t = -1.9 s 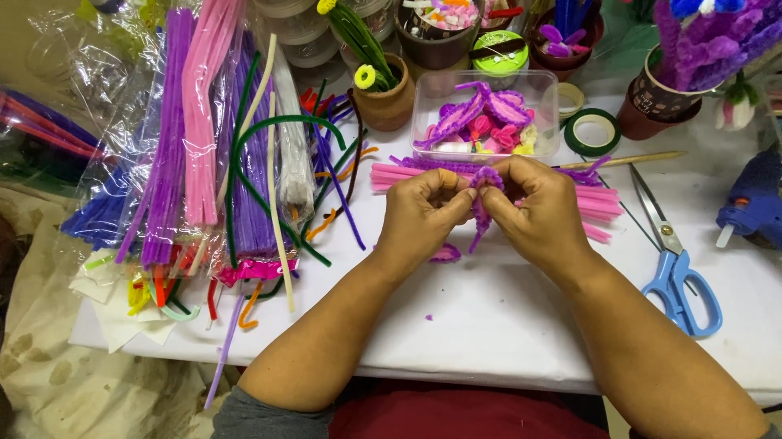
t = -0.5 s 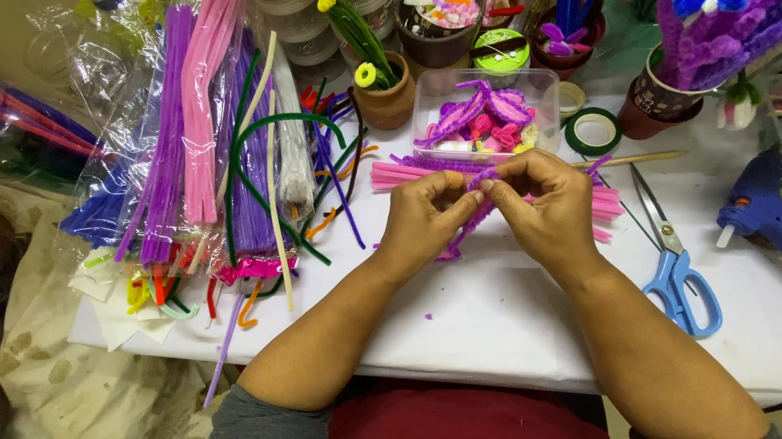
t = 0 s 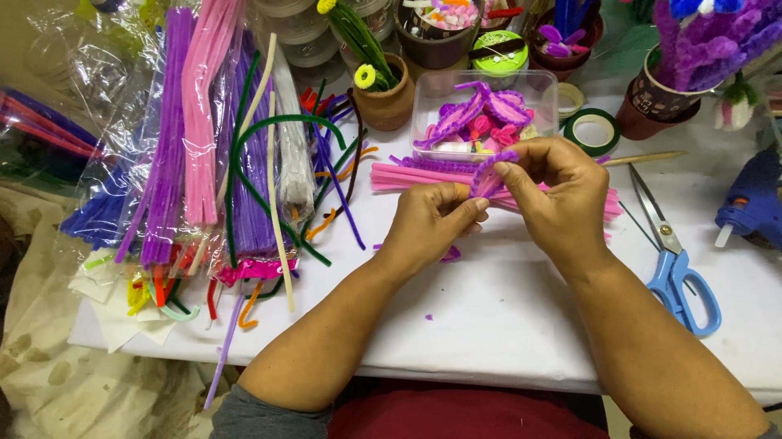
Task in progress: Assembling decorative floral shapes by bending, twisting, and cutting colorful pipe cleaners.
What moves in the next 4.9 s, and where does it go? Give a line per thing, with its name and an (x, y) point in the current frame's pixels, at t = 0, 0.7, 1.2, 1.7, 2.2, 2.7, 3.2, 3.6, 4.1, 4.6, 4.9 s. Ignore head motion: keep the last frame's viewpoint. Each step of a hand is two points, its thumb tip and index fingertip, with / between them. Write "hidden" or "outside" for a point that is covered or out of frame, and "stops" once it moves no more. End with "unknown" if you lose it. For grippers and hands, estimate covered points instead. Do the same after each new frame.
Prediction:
purple and pink pipe cleaner petal: (489, 174) (484, 169) (470, 194) (470, 193) (467, 197) (481, 186) (489, 170) (480, 172) (474, 181) (471, 188) (467, 191)
left hand: (485, 203)/(486, 203) (485, 197)/(483, 198) (467, 195)/(471, 187) (472, 196)/(476, 187) (470, 197)/(472, 191) (475, 185)/(479, 175) (476, 184)/(474, 158) (484, 179)/(482, 169) (487, 182)/(482, 179) (488, 188)/(484, 185) (479, 196)/(476, 193)
right hand: (502, 162)/(508, 158) (495, 168)/(495, 167) (486, 188)/(488, 190) (485, 184)/(483, 185) (480, 186)/(477, 187) (495, 175)/(490, 174) (500, 165)/(493, 165) (486, 171)/(482, 167) (483, 183)/(481, 177) (476, 190)/(472, 175) (479, 191)/(475, 175)

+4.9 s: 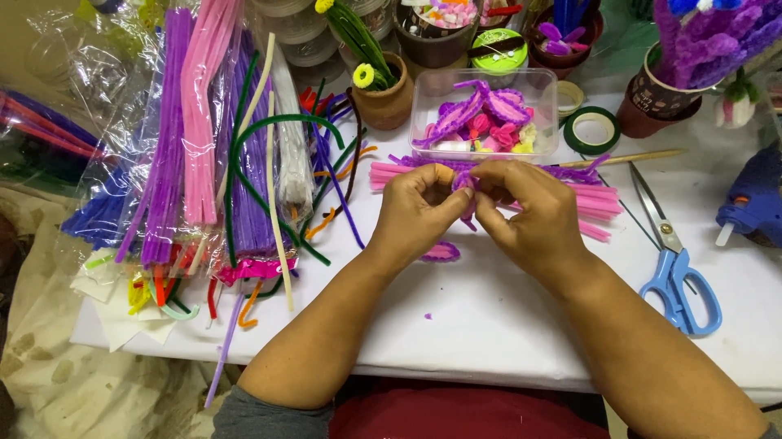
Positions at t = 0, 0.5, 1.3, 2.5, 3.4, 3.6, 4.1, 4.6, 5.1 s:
purple and pink pipe cleaner petal: (464, 189) (465, 190) (469, 191) (471, 192) (464, 173) (464, 174) (462, 166) (457, 152) (464, 163)
left hand: (477, 194)/(474, 191) (471, 195)/(473, 193) (466, 180)/(468, 177) (474, 188)/(473, 184) (447, 158)/(446, 161) (449, 161)/(449, 164) (436, 148)/(438, 153) (456, 162)/(460, 150) (476, 176)/(473, 196)
right hand: (476, 189)/(472, 174) (478, 192)/(474, 182) (483, 180)/(483, 183) (485, 182)/(483, 190) (479, 180)/(486, 178) (482, 179)/(486, 179) (474, 184)/(478, 176) (483, 175)/(490, 171) (478, 178)/(476, 169)

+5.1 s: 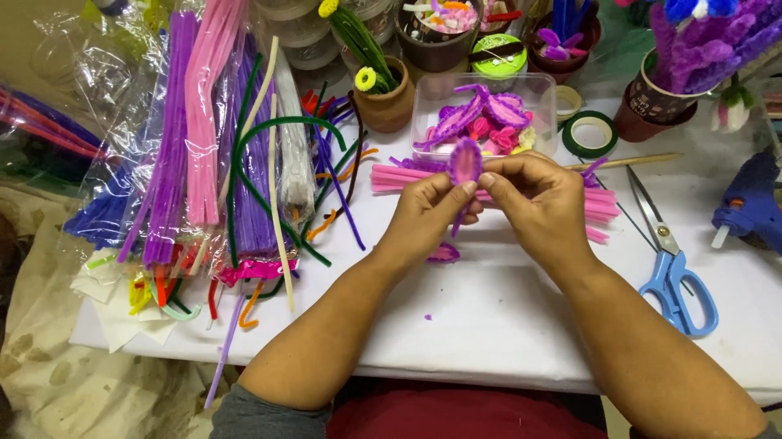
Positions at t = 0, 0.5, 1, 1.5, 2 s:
purple and pink pipe cleaner petal: (464, 165) (486, 174) (485, 177) (490, 175) (493, 174)
left hand: (476, 178)/(474, 198) (490, 196)/(486, 215) (481, 198)/(483, 221) (479, 199)/(486, 220) (481, 196)/(484, 193)
right hand: (478, 179)/(477, 170) (488, 171)/(487, 169) (495, 159)/(503, 159) (489, 164)/(499, 155) (484, 172)/(491, 168)

